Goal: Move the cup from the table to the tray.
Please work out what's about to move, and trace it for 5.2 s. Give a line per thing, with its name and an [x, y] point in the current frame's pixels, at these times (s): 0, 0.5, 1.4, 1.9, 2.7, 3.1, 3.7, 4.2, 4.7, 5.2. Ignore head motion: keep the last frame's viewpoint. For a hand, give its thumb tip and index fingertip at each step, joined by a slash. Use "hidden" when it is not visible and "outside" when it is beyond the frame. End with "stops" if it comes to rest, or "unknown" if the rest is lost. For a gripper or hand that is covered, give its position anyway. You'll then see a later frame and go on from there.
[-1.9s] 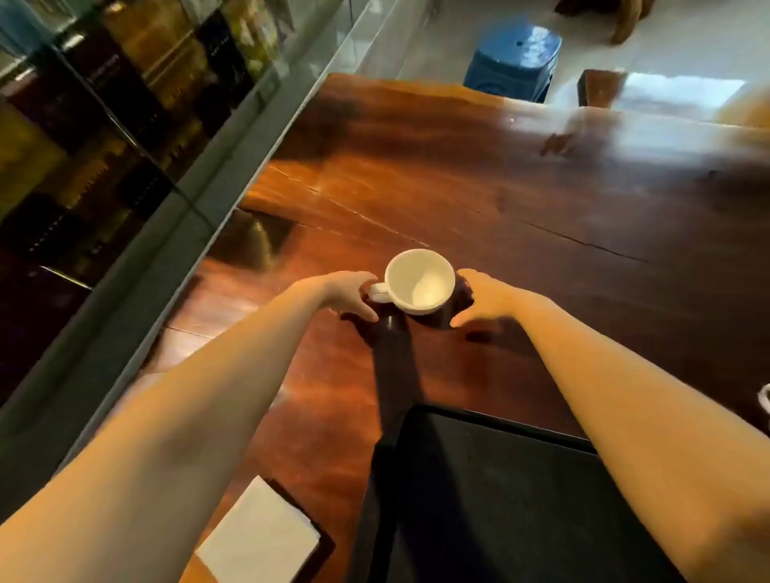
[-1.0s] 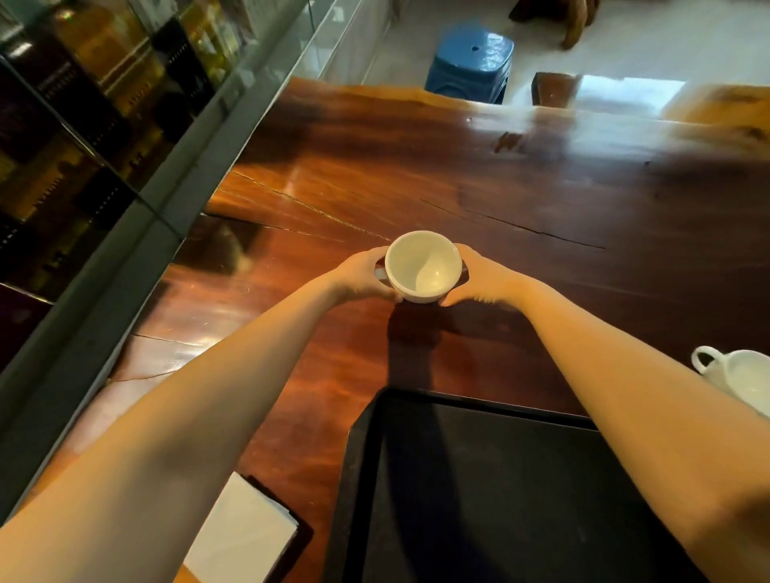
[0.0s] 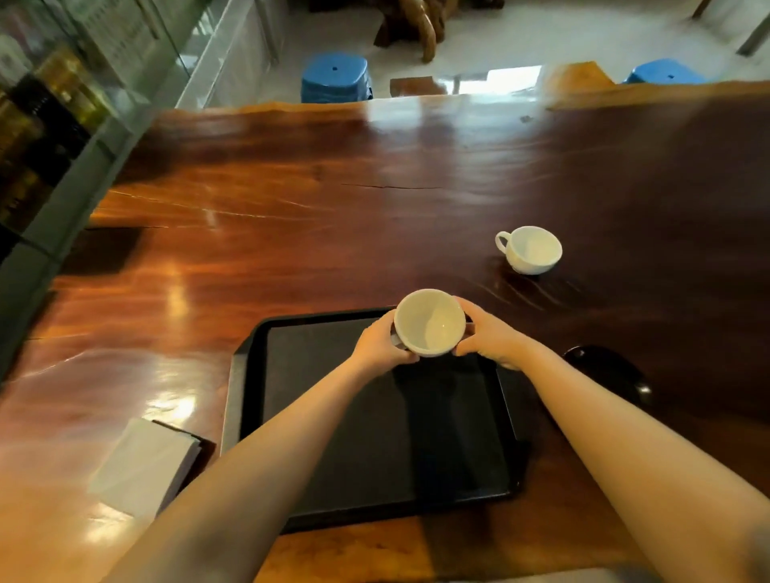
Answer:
small white cup: [533, 250] [533, 250] [533, 250] [533, 250] [523, 256] [522, 248] [504, 218] [382, 218] [311, 315] [315, 337]
left hand: [418, 358]/[409, 311] [431, 360]/[414, 316] [447, 278]/[429, 274] [499, 277]/[485, 261] [502, 260]/[492, 232] [501, 259]/[506, 235] [488, 238]/[483, 207] [370, 245]/[356, 208] [301, 348]/[287, 314] [303, 370]/[293, 336]
right hand: [453, 355]/[436, 302] [464, 354]/[454, 307] [564, 285]/[555, 264] [592, 307]/[585, 283] [545, 277]/[530, 245] [543, 269]/[529, 234] [524, 243]/[509, 205] [406, 248]/[390, 202] [342, 338]/[314, 297] [345, 356]/[321, 318]

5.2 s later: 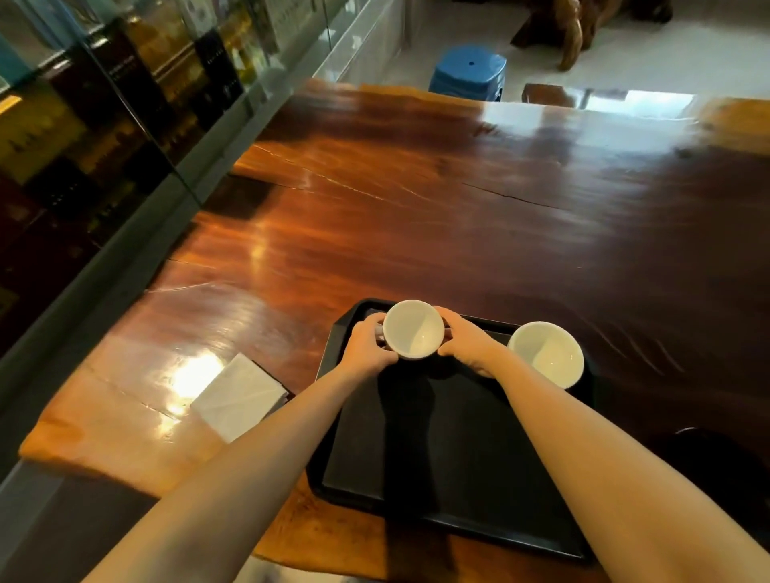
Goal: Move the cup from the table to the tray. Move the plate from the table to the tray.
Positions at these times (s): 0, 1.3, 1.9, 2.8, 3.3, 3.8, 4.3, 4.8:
black plate: [711, 472] [711, 472] [711, 472] [710, 486] [737, 475] [653, 458] [454, 450] [403, 436]
left hand: [396, 357]/[392, 322] [517, 342]/[508, 329] [709, 479]/[679, 441] [658, 475]/[649, 441] [682, 465]/[663, 422] [598, 457]/[584, 419] [405, 448]/[402, 409] [359, 438]/[357, 401]
right hand: [438, 357]/[421, 313] [593, 391]/[585, 361] outside outside/[747, 470] outside [731, 461]/[699, 441] [519, 455]/[502, 439] [457, 431]/[443, 416]

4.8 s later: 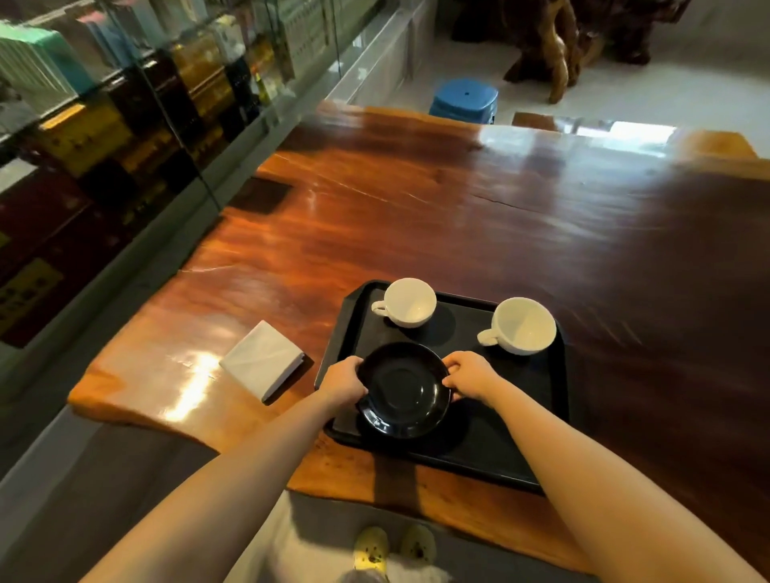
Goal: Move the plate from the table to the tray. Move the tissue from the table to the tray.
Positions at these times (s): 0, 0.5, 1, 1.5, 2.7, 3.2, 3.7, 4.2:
folded white tissue: [261, 359] [261, 359] [261, 359] [261, 359] [272, 369] [267, 376] [278, 302] [296, 315]
left hand: [365, 390]/[363, 363] [368, 385]/[374, 356] [361, 375]/[360, 355] [326, 355]/[326, 359] [230, 356]/[233, 353] [248, 349]/[243, 353] [246, 291]/[259, 279] [275, 280]/[281, 294]
right hand: [449, 384]/[437, 373] [446, 381]/[436, 369] [438, 373]/[437, 363] [419, 350]/[423, 353] [289, 352]/[288, 347] [277, 357]/[278, 354] [288, 267]/[302, 283] [310, 262]/[308, 267]

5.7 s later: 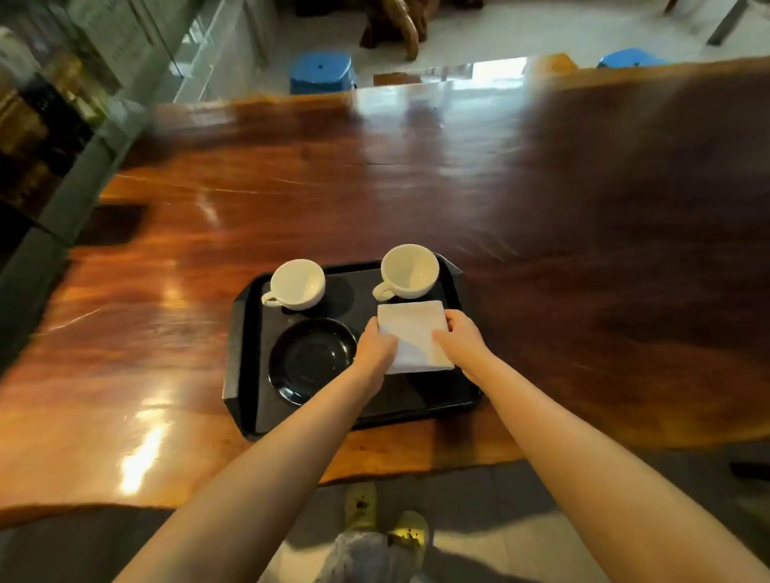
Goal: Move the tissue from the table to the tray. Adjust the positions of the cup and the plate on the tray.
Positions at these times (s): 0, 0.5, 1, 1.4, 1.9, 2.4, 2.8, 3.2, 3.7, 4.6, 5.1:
small white cup: [297, 285] [297, 285] [297, 285] [297, 285] [297, 285] [297, 285] [297, 285] [297, 285] [300, 283] [320, 281] [319, 281]
folded white tissue: [414, 335] [412, 348] [412, 346] [415, 350] [415, 350] [412, 348] [414, 352] [424, 349] stops
left hand: [390, 336]/[390, 320] [395, 363]/[383, 335] [397, 353]/[369, 319] [391, 292]/[386, 264] [367, 289]/[383, 259] [398, 359]/[388, 331] [402, 371]/[387, 338] [274, 328]/[252, 293] [287, 307]/[281, 278] [301, 299]/[302, 272] [282, 313]/[280, 292]
right hand: [439, 327]/[439, 314] [436, 348]/[439, 329] [432, 338]/[445, 307] [411, 296]/[431, 259] [399, 302]/[425, 263] [426, 351]/[438, 319] [427, 355]/[441, 322] [356, 329]/[362, 301] [303, 309]/[317, 272] [315, 306]/[337, 272] [338, 313]/[350, 295]

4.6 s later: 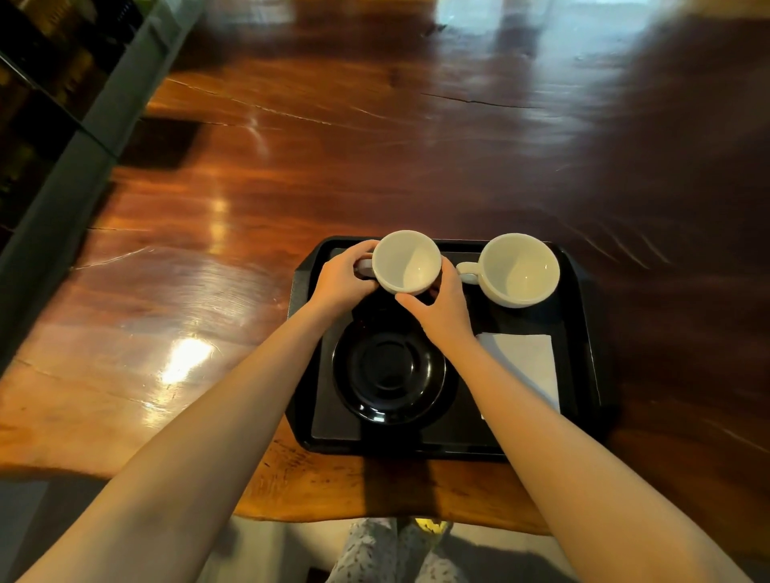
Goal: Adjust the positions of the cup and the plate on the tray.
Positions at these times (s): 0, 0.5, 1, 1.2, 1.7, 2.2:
black plate: [389, 367] [389, 367] [395, 375] [396, 376] stops
left hand: [379, 281]/[384, 245] [354, 295]/[352, 266] [341, 358]/[359, 315] [341, 360]/[359, 317] [346, 367]/[351, 322] [348, 364]/[348, 320]
right hand: [397, 295]/[429, 253] [424, 307]/[438, 283] [451, 351]/[439, 323] [452, 352]/[443, 322] [484, 371]/[505, 330] [479, 372]/[503, 327]

